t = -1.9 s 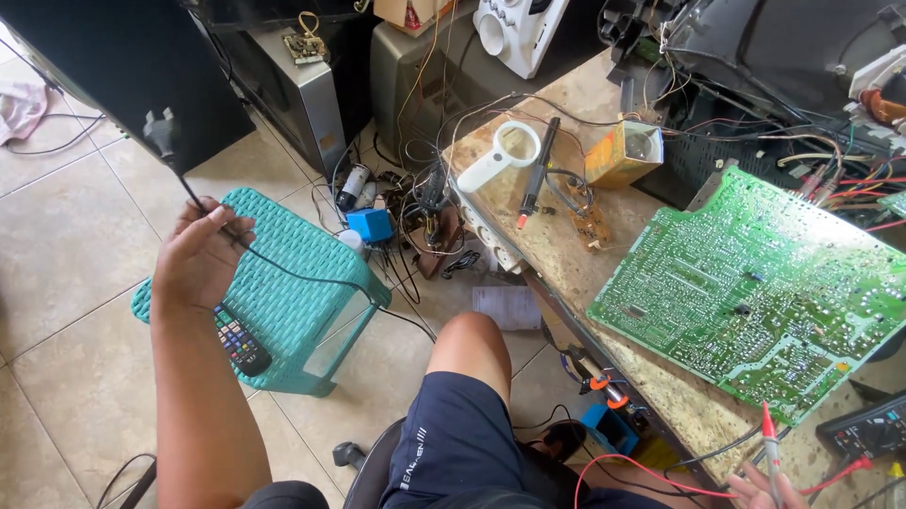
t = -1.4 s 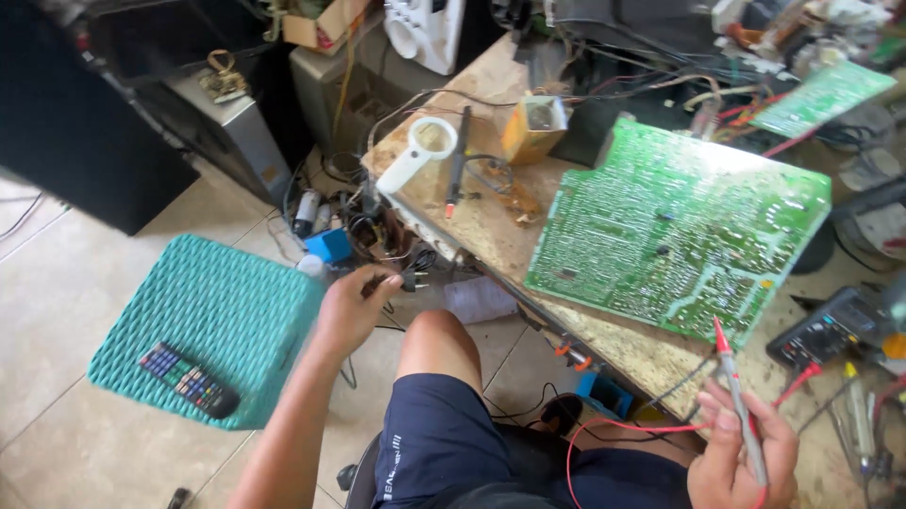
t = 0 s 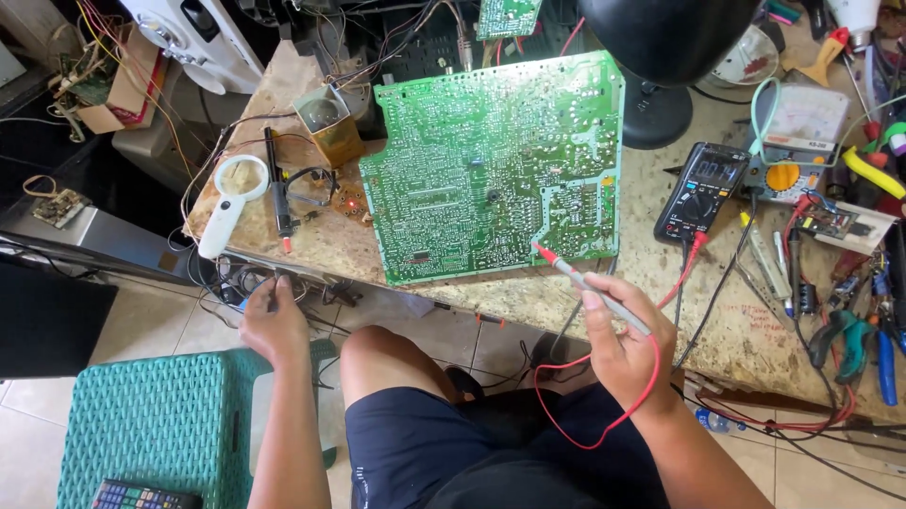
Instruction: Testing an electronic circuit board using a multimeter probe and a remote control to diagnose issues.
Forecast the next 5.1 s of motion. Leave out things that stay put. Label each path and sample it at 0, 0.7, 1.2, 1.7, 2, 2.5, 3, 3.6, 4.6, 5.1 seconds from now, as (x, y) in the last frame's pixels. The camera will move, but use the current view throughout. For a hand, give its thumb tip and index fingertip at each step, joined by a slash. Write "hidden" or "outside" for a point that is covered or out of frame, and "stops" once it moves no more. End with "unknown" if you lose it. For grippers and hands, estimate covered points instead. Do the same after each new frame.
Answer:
red and grey multimeter probe: (589, 288) (580, 294) (577, 286) (575, 285) (575, 285) (556, 289) (550, 264) (551, 260) (563, 263) (558, 261)
right hand: (593, 299)/(588, 279) (572, 293)/(571, 280) (566, 284)/(565, 271) (564, 285)/(565, 273) (566, 285)/(565, 274) (543, 286)/(544, 274) (533, 262)/(535, 247) (536, 260)/(535, 247) stops

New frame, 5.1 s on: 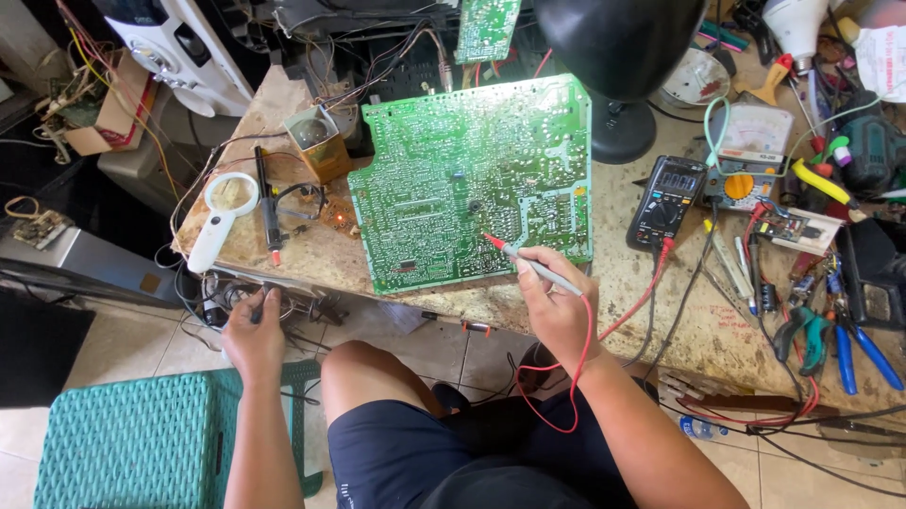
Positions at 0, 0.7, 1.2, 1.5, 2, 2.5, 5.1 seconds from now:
black power plug with cord: (258, 308) (259, 307) (258, 308) (259, 309) (258, 309) (261, 307) (283, 288)
black remote control: outside outside outside outside hidden hidden (124, 481)
left hand: (275, 295)/(263, 295) (277, 294)/(265, 293) (276, 295)/(266, 294) (275, 295)/(265, 294) (275, 296)/(266, 296) (273, 292)/(269, 295) (179, 461)/(139, 434)
right hand: (521, 267)/(517, 256) (519, 268)/(514, 257) (519, 256)/(513, 245) (520, 253)/(513, 242) (519, 250)/(511, 241) (514, 251)/(503, 242) unknown

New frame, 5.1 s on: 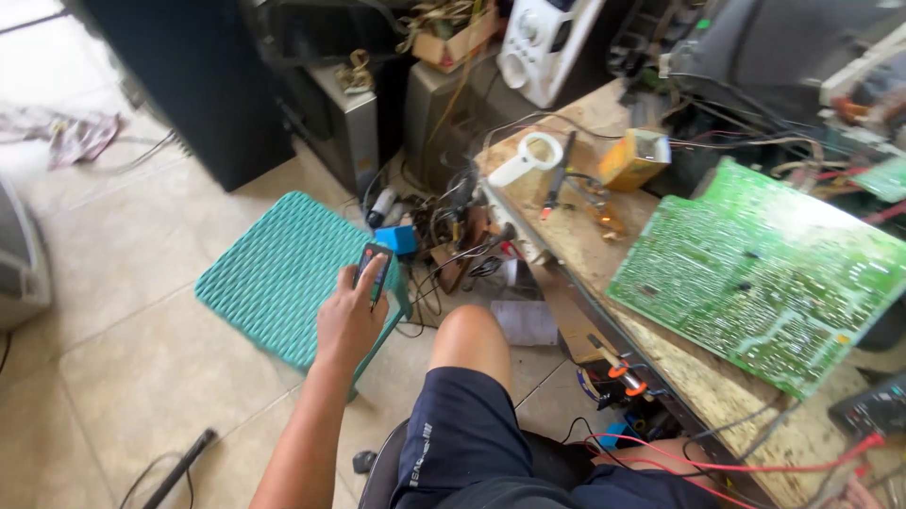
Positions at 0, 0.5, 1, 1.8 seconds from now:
black remote control: (371, 277) (414, 262) (562, 376) (589, 307)
left hand: (381, 294)/(379, 256) (436, 279)/(402, 248) (550, 368)/(538, 346) (506, 363)/(497, 337)

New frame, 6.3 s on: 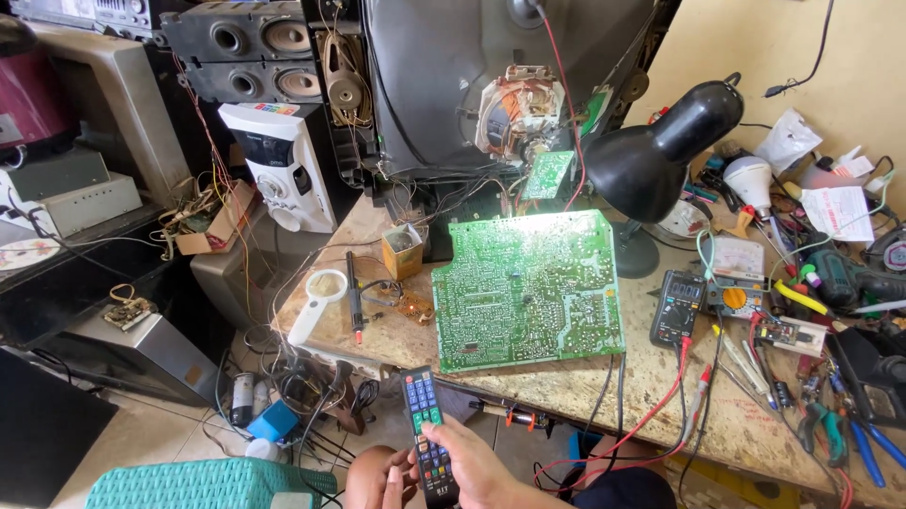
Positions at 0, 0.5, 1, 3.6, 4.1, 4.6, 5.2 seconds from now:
black remote control: (429, 436) (418, 457) (432, 442) hidden hidden outside outside
right hand: (425, 428)/(414, 426) (431, 464)/(418, 451) (438, 470)/(420, 441) unknown

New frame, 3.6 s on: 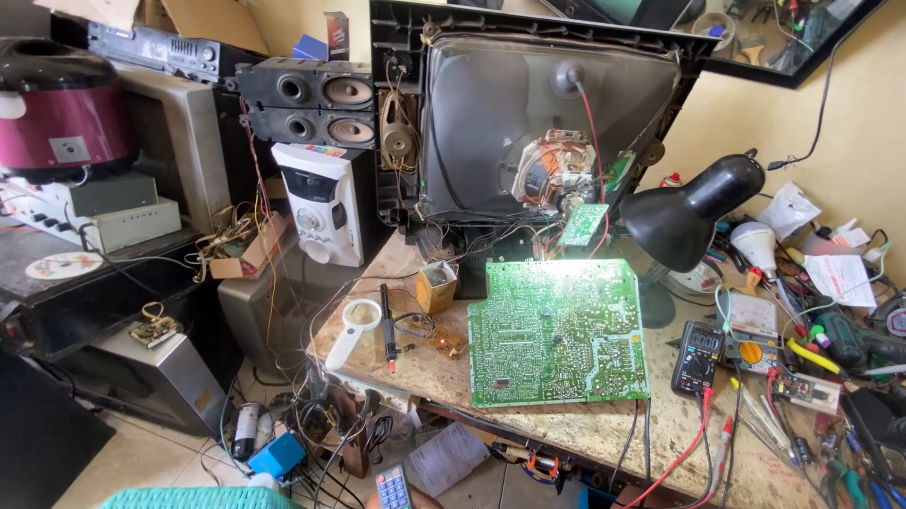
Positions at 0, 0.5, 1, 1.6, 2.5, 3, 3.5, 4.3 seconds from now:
black power plug with cord: (372, 402) (372, 402) (372, 402) (372, 402) (363, 420) (368, 415) stops
red and grey multimeter probe: (722, 450) (722, 450) (722, 450) (722, 450) (726, 446) (744, 443) (686, 397) (634, 356)

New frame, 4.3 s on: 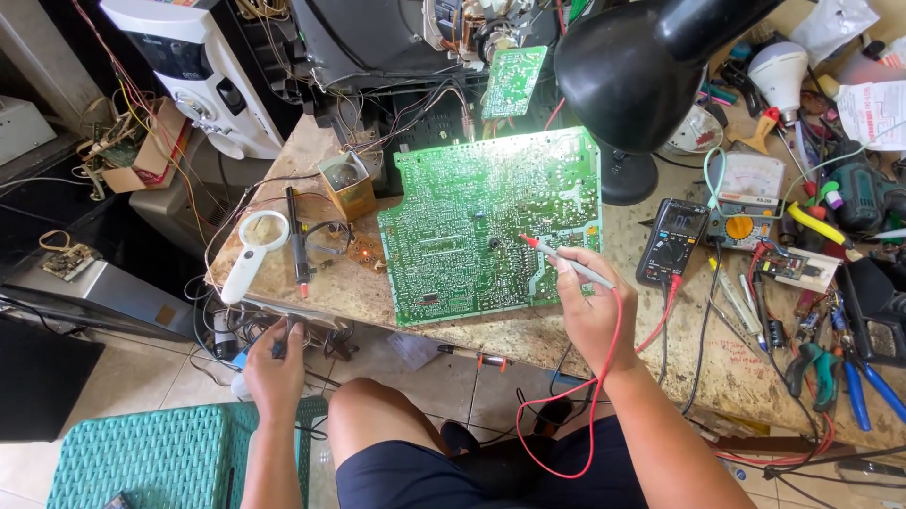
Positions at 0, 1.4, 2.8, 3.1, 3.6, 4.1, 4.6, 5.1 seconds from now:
red and grey multimeter probe: (566, 263) (568, 253) (554, 250) stops
black remote control: (118, 502) (255, 406) (265, 383) (265, 383) (265, 386) (263, 392) (268, 391) (273, 394)
left hand: (298, 329)/(291, 331) (273, 414)/(258, 369) (278, 395)/(269, 346) (277, 400)/(268, 350) (278, 400)/(265, 351) (278, 404)/(266, 353) (282, 403)/(273, 352) (285, 407)/(278, 354)
right hand: (564, 266)/(557, 253) (565, 253)/(560, 250) (547, 250)/(538, 247) stops

